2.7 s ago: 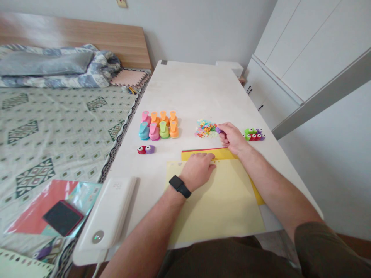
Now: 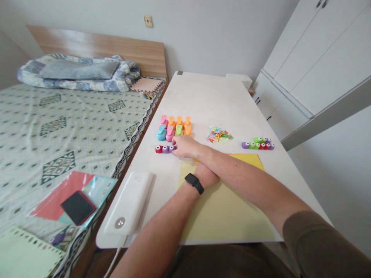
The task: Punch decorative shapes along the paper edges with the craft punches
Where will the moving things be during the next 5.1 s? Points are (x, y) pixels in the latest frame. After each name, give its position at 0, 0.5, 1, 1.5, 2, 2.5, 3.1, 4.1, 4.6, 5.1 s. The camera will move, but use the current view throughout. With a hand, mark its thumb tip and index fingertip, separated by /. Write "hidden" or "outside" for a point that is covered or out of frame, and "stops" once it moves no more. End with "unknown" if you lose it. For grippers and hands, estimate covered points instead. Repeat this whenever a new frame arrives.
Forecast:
small green craft punch: (257, 140) (257, 140) (257, 140) (258, 138) (245, 147) (237, 158) (235, 164) stops
right hand: (174, 151)/(173, 146) (201, 137)/(201, 131) (263, 136)/(263, 131) (261, 138)/(260, 137) (248, 150)/(247, 148) (239, 161)/(238, 157) (236, 169)/(232, 159) (235, 171)/(231, 163) stops

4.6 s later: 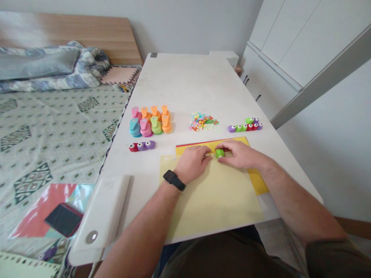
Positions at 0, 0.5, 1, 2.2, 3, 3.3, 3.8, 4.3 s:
small green craft punch: (220, 153) (220, 153) (221, 154) (221, 154) (220, 154) (220, 154) (221, 143) (219, 140)
left hand: (210, 157)/(210, 155) (210, 157)/(211, 155) (210, 157)/(211, 155) (220, 165)/(215, 151) (225, 162)/(219, 154) (226, 165)/(219, 152) (210, 159)/(208, 152) (208, 160)/(207, 154)
right hand: (219, 160)/(215, 152) (219, 161)/(216, 152) (220, 161)/(216, 153) (220, 160)/(216, 154) (221, 159)/(218, 155) (221, 160)/(216, 154) (220, 148)/(217, 142) (221, 140)/(218, 138)

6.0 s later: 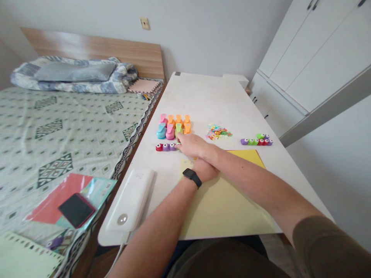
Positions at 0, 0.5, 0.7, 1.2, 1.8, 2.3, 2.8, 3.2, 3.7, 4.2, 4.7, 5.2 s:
small green craft punch: (259, 137) (259, 137) (259, 137) (259, 137) (260, 136) (250, 137) (237, 157) stops
right hand: (175, 146)/(178, 142) (179, 148)/(179, 145) (179, 148)/(179, 143) (219, 133)/(220, 129) (263, 137)/(262, 135) (254, 138)/(254, 136) (240, 159)/(241, 157) (241, 158)/(242, 155) (241, 159)/(241, 157) stops

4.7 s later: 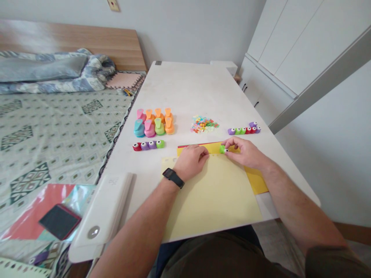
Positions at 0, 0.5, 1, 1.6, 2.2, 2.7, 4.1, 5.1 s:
right hand: (227, 154)/(227, 149) (226, 153)/(227, 149) (225, 153)/(227, 149) (225, 153)/(226, 149) (224, 153)/(225, 150) (225, 155)/(224, 151) (224, 162)/(219, 152) (224, 161)/(220, 153)

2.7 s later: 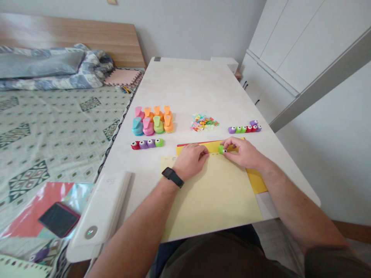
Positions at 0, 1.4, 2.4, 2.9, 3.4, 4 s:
left hand: (207, 155)/(207, 157) (209, 154)/(209, 156) (208, 154)/(209, 156) (208, 154)/(209, 156) (211, 155)/(209, 154) (230, 165)/(221, 151)
right hand: (225, 154)/(225, 150) (224, 161)/(219, 151) (224, 160)/(220, 152) stops

